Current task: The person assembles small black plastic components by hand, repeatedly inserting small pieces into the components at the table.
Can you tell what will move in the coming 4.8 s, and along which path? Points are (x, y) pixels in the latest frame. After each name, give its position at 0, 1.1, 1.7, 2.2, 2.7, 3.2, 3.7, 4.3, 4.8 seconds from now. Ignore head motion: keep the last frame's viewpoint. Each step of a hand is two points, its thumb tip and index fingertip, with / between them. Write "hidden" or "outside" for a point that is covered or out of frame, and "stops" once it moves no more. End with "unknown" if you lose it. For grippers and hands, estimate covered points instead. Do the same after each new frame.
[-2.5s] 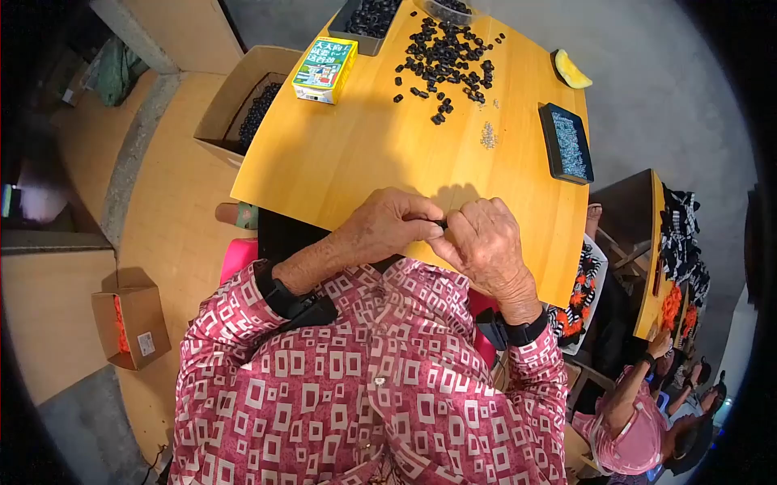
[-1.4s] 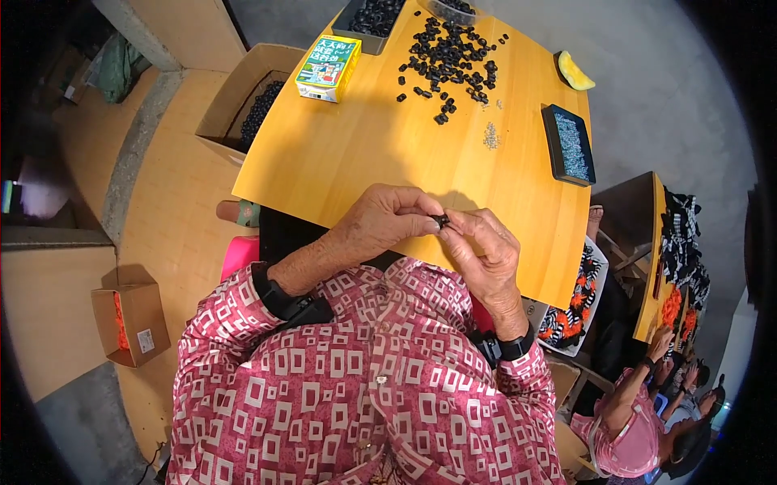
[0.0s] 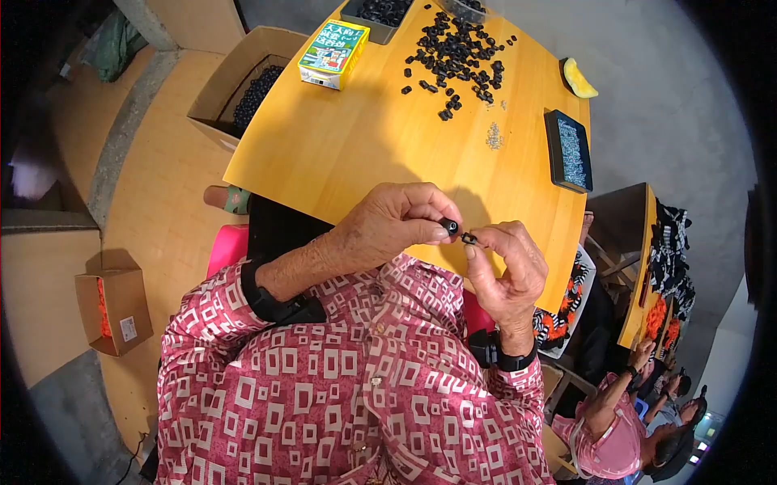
black plastic cord-lock housing: (449, 227) (442, 219) (437, 220) (436, 216) (440, 213) (439, 213) (439, 214) (431, 229) (430, 238)
small black plastic plunger insert: (470, 239) (451, 222) (444, 221) hidden hidden hidden hidden hidden hidden
left hand: (446, 238)/(456, 223) (437, 227)/(442, 220) (432, 224)/(435, 220) (428, 220)/(432, 216) (430, 215)/(432, 209) (422, 230)/(420, 228) (432, 220)/(431, 221) (424, 241)/(423, 240) (419, 249)/(416, 245)
right hand: (468, 245)/(476, 236) (448, 229)/(458, 231) (435, 235)/(448, 226) (424, 233)/(444, 226) (427, 226)/(446, 215) (426, 234)/(444, 233) (421, 230)/(447, 227) (428, 240)/(452, 241) (428, 246)/(449, 250)

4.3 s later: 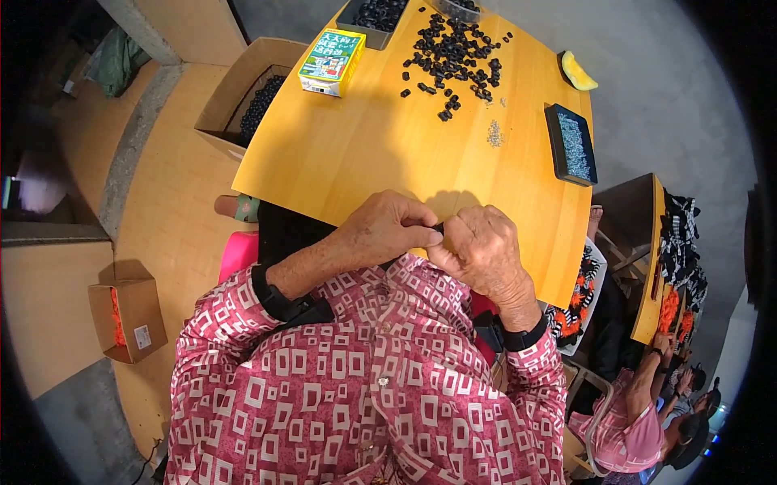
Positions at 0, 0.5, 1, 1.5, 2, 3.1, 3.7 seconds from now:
black plastic cord-lock housing: (437, 228) (437, 236) (443, 235) (503, 267) (516, 283) (482, 249) (470, 237)
small black plastic plunger insert: hidden hidden hidden (512, 271) (523, 289) (493, 254) (480, 243)
left hand: (430, 240)/(429, 239) (426, 248)/(423, 244) (432, 249)/(436, 243) (498, 283)/(503, 253) (504, 285)/(515, 263) (469, 255)/(489, 237) (457, 247)/(472, 230)
right hand: (434, 239)/(457, 238) (434, 244)/(454, 247) (438, 243)/(460, 246) (485, 266)/(514, 231) (493, 271)/(527, 237) (480, 253)/(499, 248) (472, 250)/(491, 241)

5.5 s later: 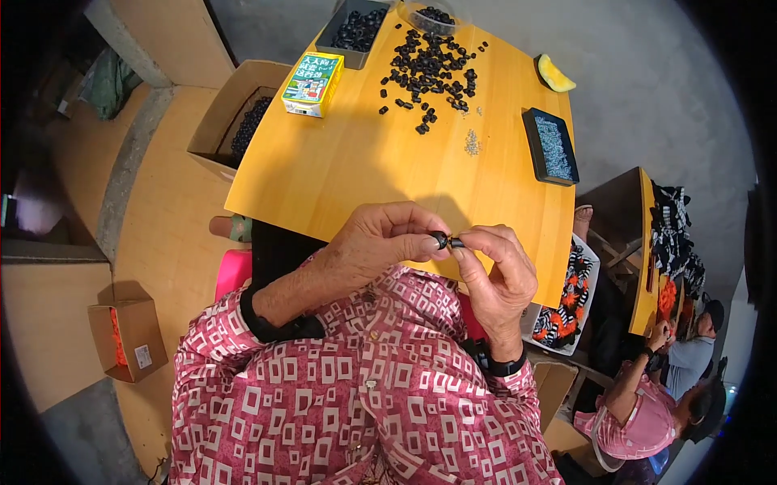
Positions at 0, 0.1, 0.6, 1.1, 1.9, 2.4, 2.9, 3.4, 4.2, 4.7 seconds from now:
black plastic cord-lock housing: (437, 240) (437, 241) (438, 239) (429, 224) (424, 225) (429, 229) (431, 232) (432, 233) (429, 231) (423, 224)
small black plastic plunger insert: (456, 242) (453, 244) (448, 244) (438, 233) (437, 238) (449, 235) (450, 232) (446, 235) (437, 232) hidden
left hand: (433, 246)/(445, 234) (431, 245)/(444, 234) (430, 243)/(443, 232) (427, 233)/(434, 219) (423, 239)/(428, 219) (425, 234)/(435, 224) (425, 234)/(437, 227) (426, 236)/(439, 231) (424, 237)/(434, 226) (421, 232)/(426, 231)
right hand: (454, 248)/(466, 236) (453, 250)/(462, 237) (445, 250)/(457, 237) (444, 246)/(449, 235) (437, 246)/(443, 229) (450, 241)/(457, 228) (450, 240)/(459, 225) (448, 245)/(454, 230) (437, 243)/(442, 226) (420, 241)/(430, 218)

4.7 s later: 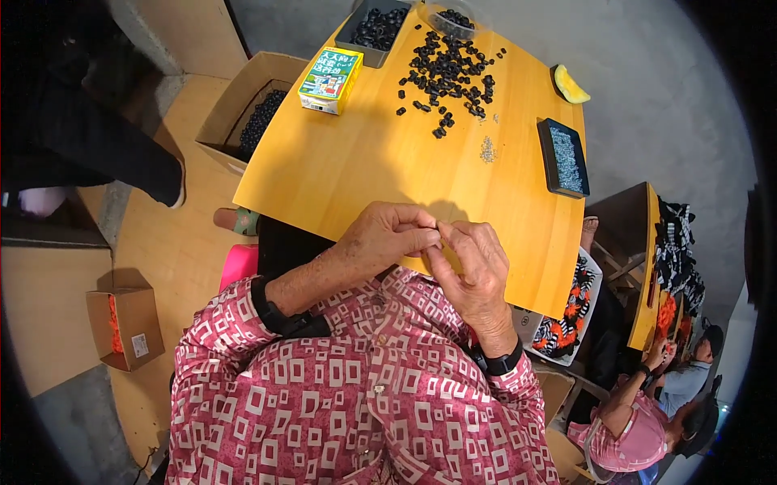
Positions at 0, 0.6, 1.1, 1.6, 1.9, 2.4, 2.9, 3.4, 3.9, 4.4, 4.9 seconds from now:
black plastic cord-lock housing: (436, 229) (435, 226) (433, 228) (434, 230) (432, 244) (431, 251) (442, 249) (441, 256) hidden hidden hidden
left hand: (434, 238)/(439, 236) (432, 230)/(438, 232) (428, 232)/(430, 233) (427, 237)/(425, 241) (423, 253)/(422, 252) (426, 246)/(427, 244) (434, 248)/(435, 249) (433, 251)/(429, 254) (454, 211)/(459, 211) (431, 199)/(443, 215) (417, 238)/(414, 241)
right hand: (433, 246)/(444, 223) (429, 240)/(445, 229) (425, 244)/(447, 237) (432, 241)/(453, 243) (431, 253)/(449, 254) (429, 253)/(449, 255) (438, 250)/(457, 256) (430, 254)/(453, 257) (415, 240)/(425, 233) (403, 242)/(407, 234) (414, 243)/(435, 245)

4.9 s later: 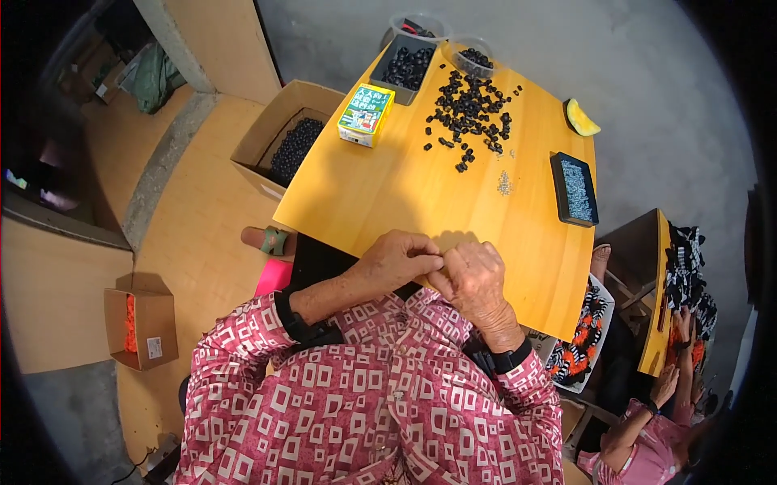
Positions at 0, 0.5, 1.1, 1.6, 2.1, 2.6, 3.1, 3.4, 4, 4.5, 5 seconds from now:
black plastic cord-lock housing: hidden hidden hidden (437, 274) (436, 277) (439, 277) (440, 278) (440, 278) (441, 278) (440, 281) (438, 291)
small black plastic plunger insert: hidden hidden hidden (443, 271) hidden hidden hidden hidden hidden hidden (446, 297)
left hand: (438, 261)/(435, 265) (427, 271)/(429, 271) (427, 270)/(428, 273) (428, 280)/(428, 277) (427, 282)/(428, 277) (430, 284)/(431, 279) (432, 286)/(433, 284) (434, 278)/(435, 279) (432, 286)/(435, 282) (432, 286)/(431, 285) (429, 290)/(431, 287)
right hand: (435, 266)/(454, 268) (421, 279)/(436, 267) (425, 281)/(439, 268) (435, 283)/(453, 276) (431, 288)/(451, 283) (433, 286)/(450, 283) (427, 291)/(447, 285) (431, 286)/(452, 274) (435, 286)/(454, 283) (432, 289)/(451, 284) (428, 294)/(445, 285)

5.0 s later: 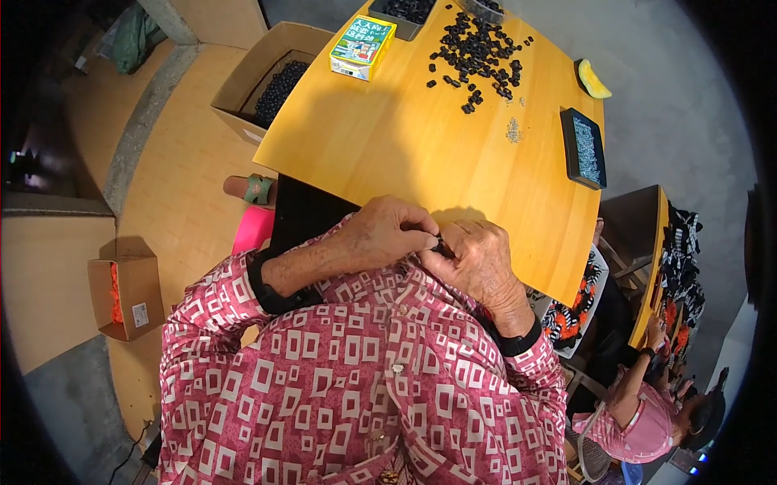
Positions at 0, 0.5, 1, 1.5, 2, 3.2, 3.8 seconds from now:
black plastic cord-lock housing: (438, 244) (449, 240) (445, 248) (445, 239) (442, 245) (442, 220) (447, 205)
small black plastic plunger insert: (447, 251) (456, 235) (453, 257) hidden hidden hidden hidden
left hand: (428, 243)/(430, 239) (439, 241)/(446, 232) (433, 250)/(433, 246) (435, 242)/(441, 238) (434, 243)/(444, 223) (437, 215)/(445, 191) (442, 207)/(438, 172)
right hand: (427, 247)/(446, 238) (443, 242)/(470, 249) (435, 254)/(458, 246) (442, 256)/(460, 239) (450, 247)/(446, 236) (437, 232)/(441, 208) (435, 224)/(454, 204)

